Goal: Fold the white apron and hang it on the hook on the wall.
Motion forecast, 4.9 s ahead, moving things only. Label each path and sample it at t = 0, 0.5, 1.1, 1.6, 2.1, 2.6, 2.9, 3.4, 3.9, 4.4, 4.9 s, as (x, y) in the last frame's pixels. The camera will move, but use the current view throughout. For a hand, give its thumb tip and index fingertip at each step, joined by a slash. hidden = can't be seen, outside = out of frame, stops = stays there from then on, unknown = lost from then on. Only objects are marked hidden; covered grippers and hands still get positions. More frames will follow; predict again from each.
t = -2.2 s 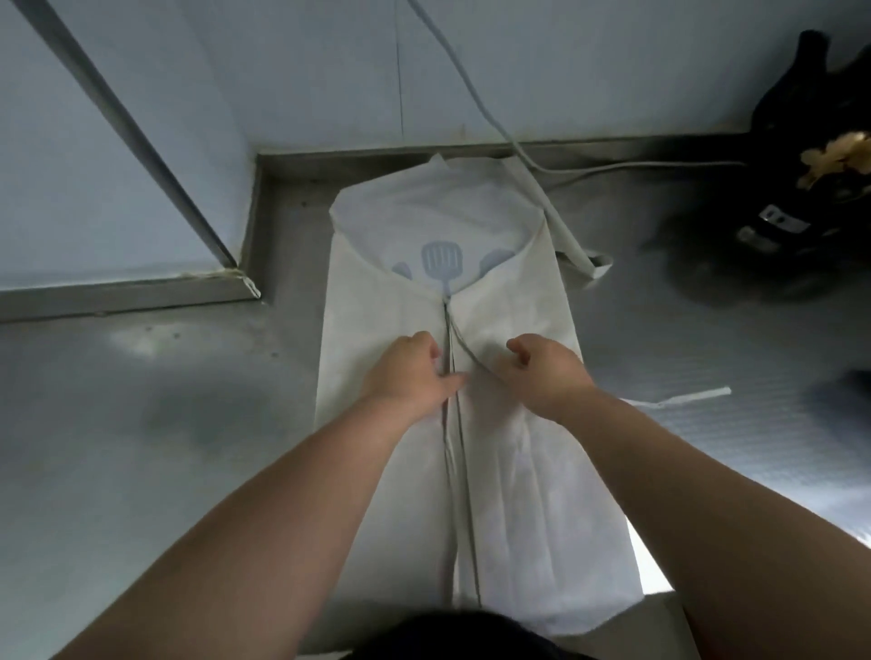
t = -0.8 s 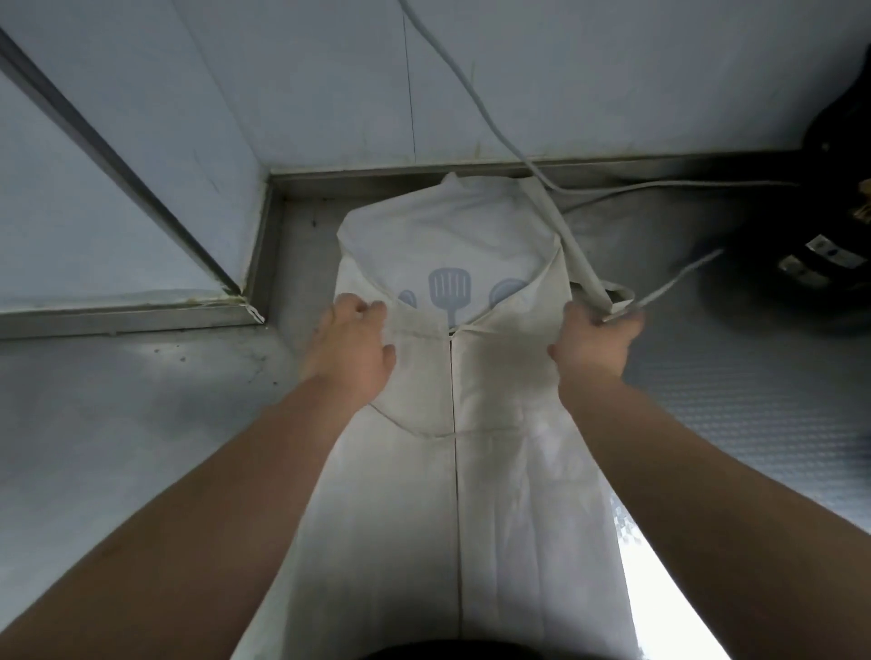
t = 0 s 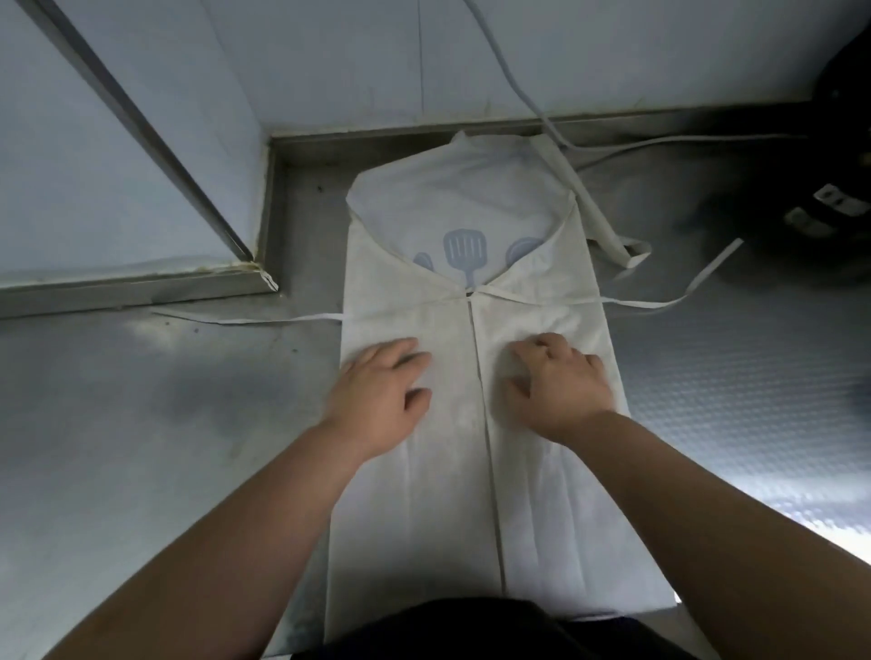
white apron: (479, 388) (470, 369) (479, 409) (484, 440) (483, 429) (477, 393) (473, 375) (479, 381) (479, 398) (471, 380) (474, 387)
left hand: (432, 390)/(429, 363) (436, 324)/(419, 275) (413, 552)/(413, 513) (454, 655)/(457, 623) (418, 655)/(452, 601) (434, 529)/(425, 547) (434, 511)/(437, 482) (487, 545)/(469, 521) (407, 561)/(401, 501) (325, 529)/(316, 558) (449, 620)/(428, 524)
right hand: (507, 374)/(512, 341) (477, 312)/(489, 283) (557, 506)/(549, 484) (555, 635)/(554, 630) (580, 642)/(548, 592) (536, 526)/(548, 535) (530, 518)/(541, 511) (639, 517)/(647, 514) (481, 544)/(469, 512) (477, 542)/(471, 510) (508, 567)/(500, 504)

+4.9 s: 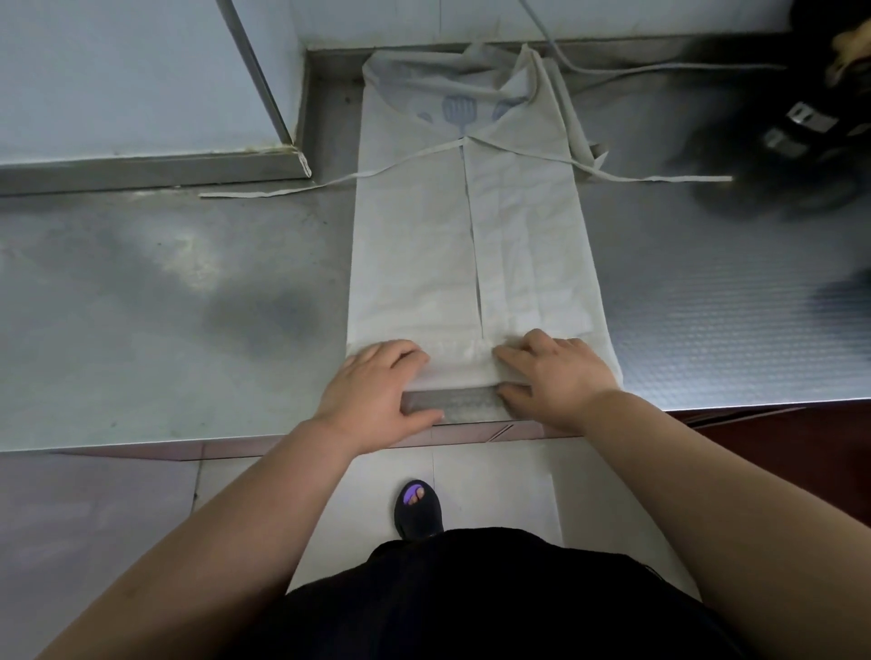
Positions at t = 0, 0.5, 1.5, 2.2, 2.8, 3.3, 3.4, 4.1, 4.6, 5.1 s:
white apron: (474, 231) (464, 211) (466, 189) (465, 174) (466, 159) (460, 173) (460, 168) (462, 175) (465, 191) (466, 194)
left hand: (445, 410)/(432, 350) (376, 331)/(393, 327) (378, 329)/(381, 303) (403, 303)/(384, 273) (378, 253)/(373, 268) (468, 290)/(471, 251) (466, 292)/(466, 254) (384, 304)/(384, 288) (365, 269)/(343, 269) (421, 315)/(409, 277)
right hand: (495, 378)/(492, 341) (559, 347)/(544, 345) (544, 297)/(551, 296) (529, 299)/(533, 260) (551, 265)/(545, 255) (478, 267)/(476, 243) (478, 275)/(477, 247) (542, 264)/(547, 289) (559, 272)/(589, 260) (523, 290)/(521, 259)

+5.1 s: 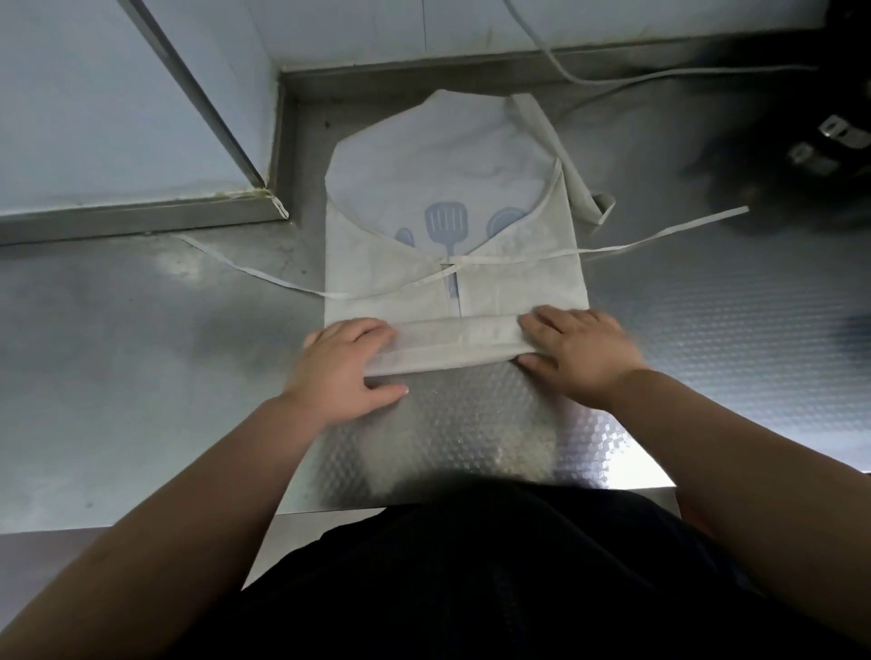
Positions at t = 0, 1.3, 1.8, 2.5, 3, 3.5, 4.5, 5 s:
white apron: (453, 245) (454, 234) (453, 233) (458, 279) (462, 284) (461, 283) (460, 275) (462, 273)
left hand: (404, 386)/(394, 332) (387, 325)/(390, 317) (420, 310)/(407, 268) (427, 370)/(437, 332) (397, 268)/(391, 260) (374, 184)/(366, 201) (365, 182)/(356, 141) (357, 310)/(355, 303)
right hand: (517, 350)/(516, 310) (502, 311)/(522, 300) (490, 300)/(508, 267) (493, 334)/(492, 318) (575, 255)/(584, 236) (560, 56)/(554, 33) (533, 162)/(545, 102) (509, 327)/(520, 326)

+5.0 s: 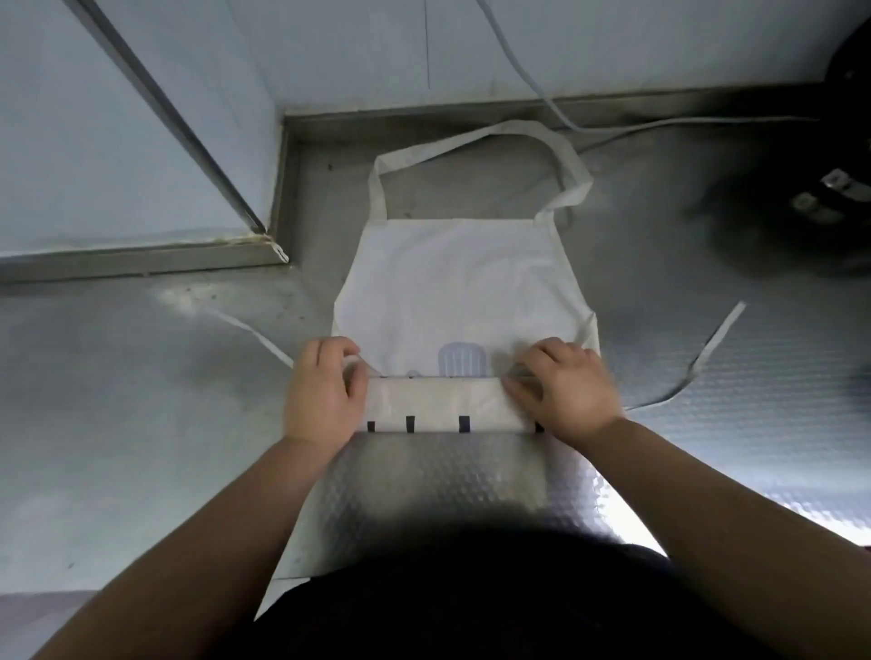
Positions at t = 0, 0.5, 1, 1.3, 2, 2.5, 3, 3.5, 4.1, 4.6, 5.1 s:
white apron: (463, 327) (461, 331) (465, 340) (465, 342) (468, 372) (468, 384) (466, 366) (456, 345) (455, 341) (456, 354) (450, 391)
left hand: (355, 363)/(353, 355) (431, 468)/(422, 375) (408, 379)/(403, 372) (437, 421)/(433, 356) (415, 399)/(436, 363) (367, 417)/(365, 361) (424, 404)/(422, 379) (394, 329)/(374, 331) (409, 389)/(405, 324) (398, 394)/(378, 329) (331, 399)/(303, 383)
right hand: (510, 384)/(522, 381) (494, 441)/(506, 374) (519, 387)/(539, 384) (516, 408)/(512, 360) (515, 396)/(510, 383) (516, 438)/(542, 377) (517, 420)/(523, 376) (524, 328)/(534, 313) (488, 373)/(494, 318) (510, 380)/(528, 328) (507, 403)/(502, 378)

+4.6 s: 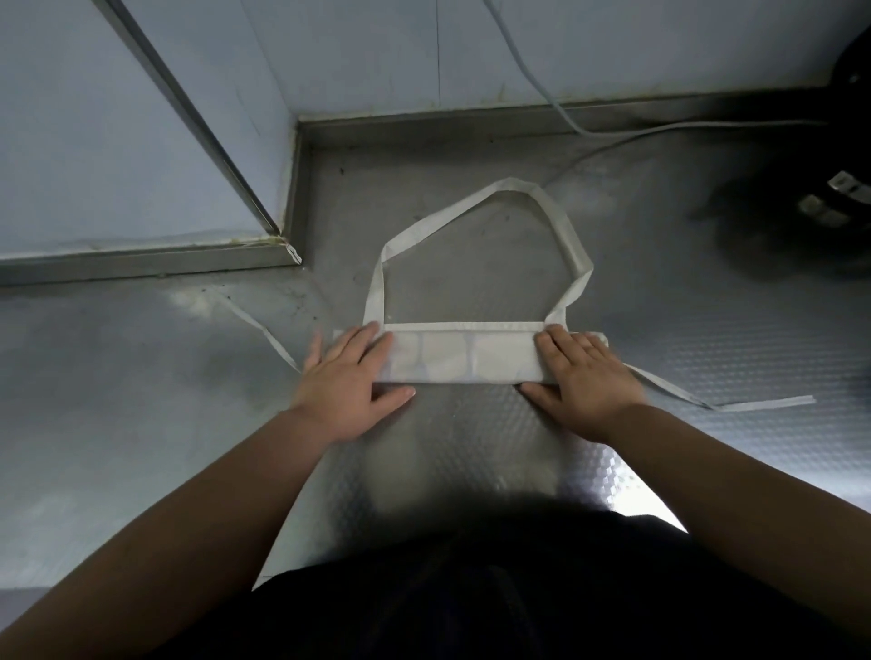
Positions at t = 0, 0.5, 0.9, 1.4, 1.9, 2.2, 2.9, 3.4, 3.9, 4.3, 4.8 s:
white apron: (467, 352) (462, 389) (461, 384) (492, 387) (501, 387) (507, 388) (473, 382) (472, 387) (465, 393) stops
left hand: (411, 391)/(389, 328) (345, 395)/(317, 380) (380, 357)/(365, 368) (417, 390)/(425, 358) (469, 417)/(454, 372) (457, 400)/(455, 364) (455, 395)/(459, 368) (466, 416)/(458, 375) (463, 380)/(470, 392) (463, 378)/(471, 391) (464, 373)/(467, 391)
right hand: (521, 378)/(538, 327) (518, 400)/(513, 376) (508, 401)/(498, 380) (503, 400)/(503, 387) (504, 396)/(503, 376) (565, 397)/(611, 416) (529, 404)/(517, 387) (495, 432)/(503, 413) (467, 388)/(471, 405) (467, 372)/(480, 407) (461, 358)/(474, 399)

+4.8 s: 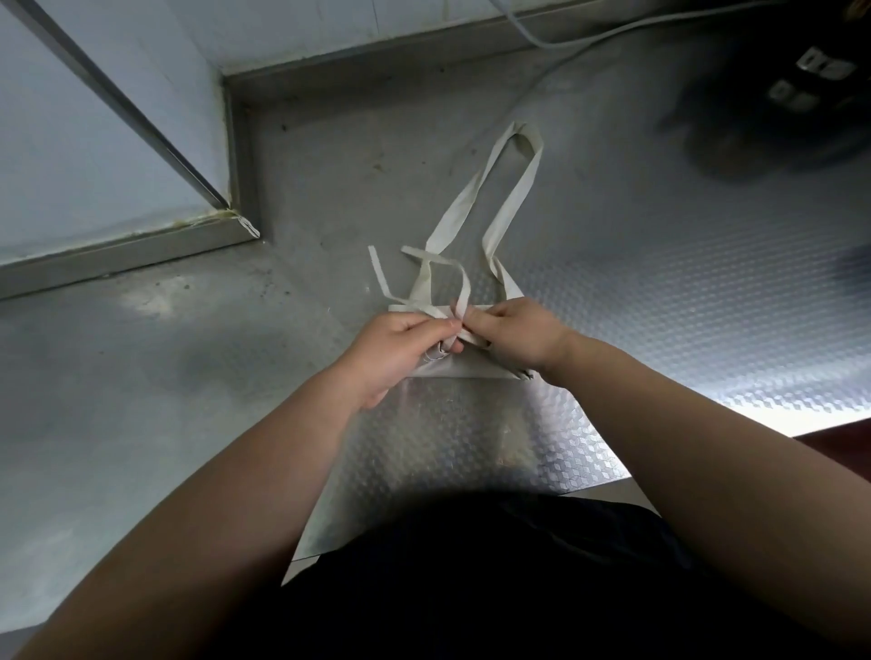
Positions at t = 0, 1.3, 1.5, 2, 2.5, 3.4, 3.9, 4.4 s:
left hand: (457, 321)/(463, 339) (403, 331)/(406, 345) (399, 338)/(391, 349) (413, 412)/(403, 361) (379, 301)/(381, 332) (438, 342)/(394, 315) (449, 336)/(445, 346) (443, 342)/(420, 339)
right hand: (451, 306)/(472, 347) (538, 325)/(549, 317) (540, 330)/(558, 317) (504, 400)/(510, 371) (486, 340)/(501, 348) (474, 330)/(496, 342) (456, 351)/(465, 370) (476, 350)/(456, 344)

